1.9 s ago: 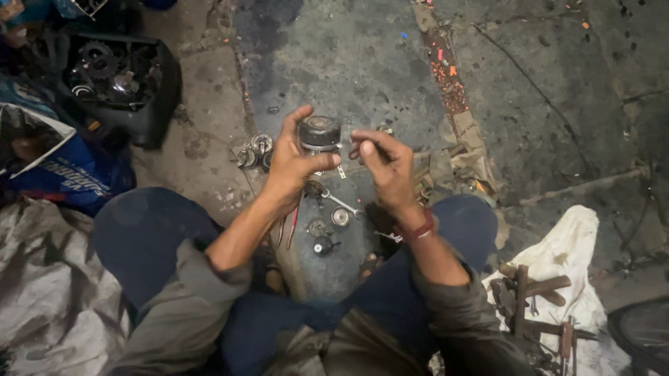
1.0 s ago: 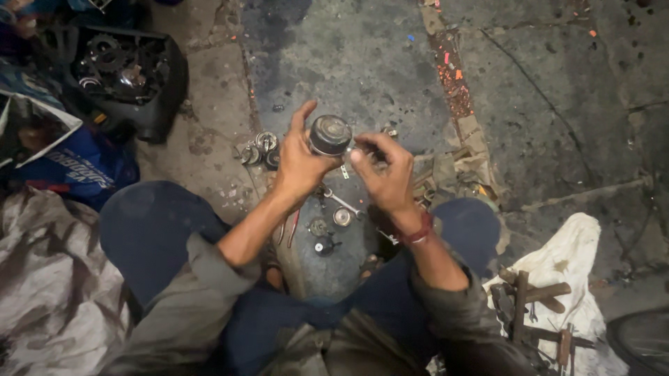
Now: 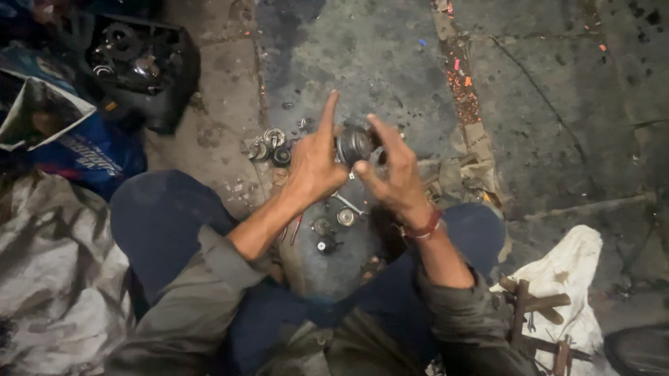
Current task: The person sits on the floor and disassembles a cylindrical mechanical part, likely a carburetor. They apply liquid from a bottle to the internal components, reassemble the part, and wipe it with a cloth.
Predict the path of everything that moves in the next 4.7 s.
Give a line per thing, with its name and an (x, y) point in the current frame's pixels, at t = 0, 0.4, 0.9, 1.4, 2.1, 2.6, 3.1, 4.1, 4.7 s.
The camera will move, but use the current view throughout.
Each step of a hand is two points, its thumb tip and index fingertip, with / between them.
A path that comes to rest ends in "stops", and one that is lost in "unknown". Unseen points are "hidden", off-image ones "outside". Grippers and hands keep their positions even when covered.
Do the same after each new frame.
dark metal bell dome: (355, 144) (366, 148) (377, 148) (369, 148) (369, 163) (375, 153) (376, 157) (390, 167) (392, 172)
silver bell base with lever mechanism: (341, 148) (349, 150) (363, 148) (357, 149) (358, 157) (363, 158) (372, 173) (379, 165) (382, 175)
left hand: (345, 157)/(328, 87) (348, 165)/(344, 94) (358, 151)/(358, 137) (353, 153)/(357, 131) (352, 154)/(361, 143) (353, 147)/(356, 140) (361, 169)/(364, 143) (384, 166)/(360, 164) (389, 174)/(368, 181)
right hand: (356, 165)/(372, 119) (367, 162)/(371, 126) (378, 162)/(382, 125) (369, 168)/(382, 128) (366, 179)/(388, 154) (387, 166)/(383, 134) (404, 159)/(382, 143) (402, 157)/(387, 150) (411, 165)/(383, 161)

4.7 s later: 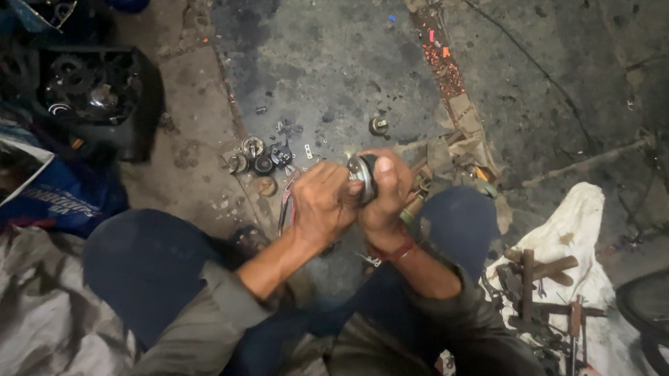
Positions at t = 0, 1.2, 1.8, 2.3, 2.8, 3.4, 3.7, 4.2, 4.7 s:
dark metal bell dome: (369, 174) (321, 134) (327, 140) (339, 138) (348, 137) (334, 159) (334, 163) (341, 167) (332, 166)
silver bell base with lever mechanism: (359, 179) (316, 151) (322, 158) (334, 151) (346, 148) (332, 177) (321, 167) hidden hidden
left hand: (363, 180)/(345, 187) (300, 142)/(318, 166) (307, 154)/(327, 169) (325, 158)/(339, 172) (326, 151)/(337, 173) (348, 193)/(350, 160) (345, 170)/(332, 141) (347, 169)/(342, 144) (314, 145)/(333, 146)
right hand: (387, 164)/(360, 161) (349, 153)/(343, 148) (353, 162)/(349, 156) (363, 150)/(364, 129) (375, 147)/(373, 122) (362, 179)/(377, 115) (341, 168)/(348, 137) (338, 154)/(350, 154) (325, 161)/(340, 156)

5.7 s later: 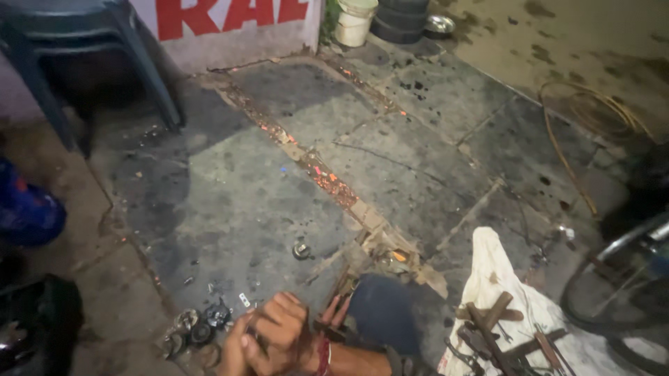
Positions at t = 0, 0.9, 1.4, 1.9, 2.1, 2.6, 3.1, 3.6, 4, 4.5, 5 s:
left hand: (246, 317)/(261, 307) (241, 314)/(257, 310) (254, 325)/(268, 316) (254, 322)/(268, 321) (262, 330)/(274, 333) (249, 312)/(266, 306) (260, 309)/(275, 312) (261, 307)/(275, 313) (256, 304)/(274, 314) (249, 299)/(267, 315) (250, 299)/(268, 315)
right hand: (248, 339)/(252, 321) (253, 318)/(266, 320) (254, 337)/(270, 332) (260, 340)/(267, 326) (264, 357)/(264, 341) (265, 343)/(264, 301) (297, 347)/(266, 343) (282, 352)/(281, 298) (283, 350)/(270, 303) (289, 337)/(288, 292) (267, 347)/(272, 283)

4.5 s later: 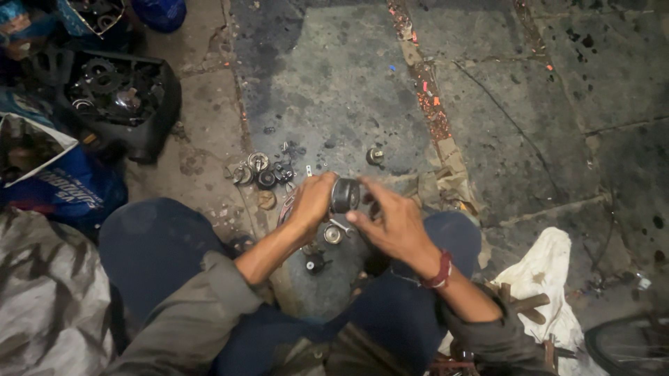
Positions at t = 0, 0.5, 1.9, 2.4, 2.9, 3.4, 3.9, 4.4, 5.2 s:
dark metal bell dome: (347, 195) (348, 196) (377, 190) hidden hidden hidden hidden hidden hidden
silver bell base with lever mechanism: (334, 195) (335, 196) (321, 187) (323, 177) (321, 172) (316, 165) (316, 165) (303, 150) (213, 92)
left hand: (330, 172)/(338, 195) (331, 173)/(339, 196) (320, 154)/(339, 178) (314, 150)/(333, 164) (303, 151)/(318, 162) (299, 146)/(314, 160) (297, 145)/(314, 156) (275, 136)/(302, 135) (173, 86)/(202, 80)
right hand: (356, 222)/(367, 184) (338, 219)/(362, 168) (363, 207)/(376, 173) (294, 227)/(288, 211) (278, 252)/(275, 235) (276, 255)/(269, 243) (278, 258)/(270, 245) (276, 256)/(272, 247) (289, 263)/(289, 260)

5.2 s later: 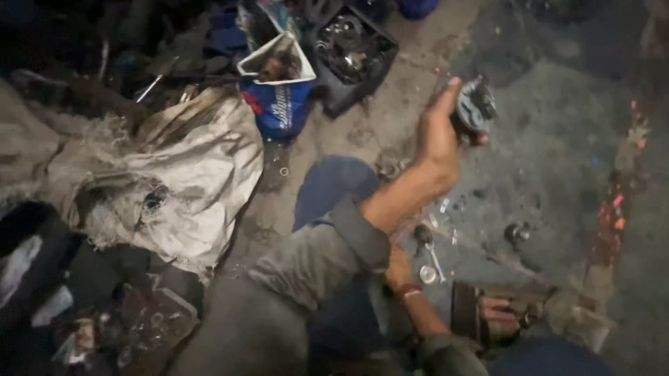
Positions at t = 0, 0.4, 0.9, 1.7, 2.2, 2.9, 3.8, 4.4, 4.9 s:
silver bell base with lever mechanism: (476, 106) (482, 107) (555, 188) (446, 147) (522, 208) (555, 243) (552, 241) (552, 241) (547, 237)
brown oil bottle with nozzle: (276, 69) (276, 69) (267, 79) (480, 191) outside outside outside outside outside
left hand: (450, 83)/(473, 90) (448, 82)/(475, 84) (509, 136)/(533, 142) (420, 125)/(453, 129) (506, 179)/(526, 197) (542, 220)/(565, 215) (538, 220)/(562, 218) (539, 218)/(564, 218) (523, 205)/(558, 214)
right hand: (378, 264)/(378, 261) (354, 143)/(348, 116) (269, 92)/(257, 85) (477, 164)/(467, 171) outside outside outside outside outside

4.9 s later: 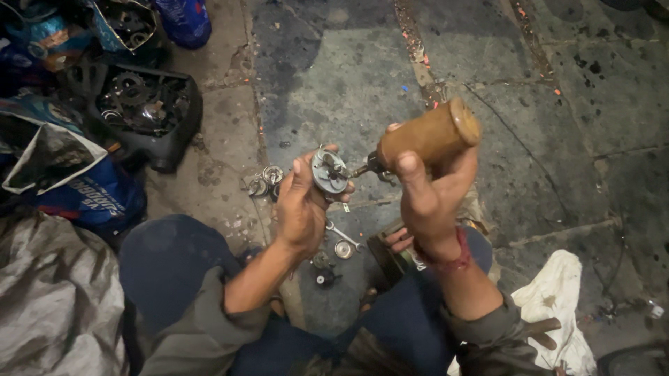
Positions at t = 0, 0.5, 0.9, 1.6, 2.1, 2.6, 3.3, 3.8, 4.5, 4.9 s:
silver bell base with lever mechanism: (330, 171) (330, 173) (332, 178) (336, 184) (333, 178) (331, 205) (327, 204) (327, 202) (324, 189) (324, 189)
brown oil bottle with nozzle: (426, 139) (411, 146) (449, 139) (406, 164) (455, 146) (454, 168) (417, 175) (412, 178) (413, 165) (404, 165)
left hand: (292, 160)/(332, 150) (293, 160)/(335, 151) (291, 160)/(343, 156) (298, 161)/(348, 159) (299, 159)/(343, 162) (292, 167)/(346, 199) (297, 163)/(346, 184) (296, 163)/(343, 188) (290, 162)/(337, 174) (291, 162)/(336, 176)
right hand: (406, 155)/(443, 111) (380, 169)/(421, 120) (431, 159)/(473, 107) (366, 196)/(428, 125) (434, 165)/(491, 117) (437, 191)/(496, 131) (386, 200)/(456, 132) (376, 204)/(450, 135) (377, 188)/(446, 135) (369, 189)/(439, 131)

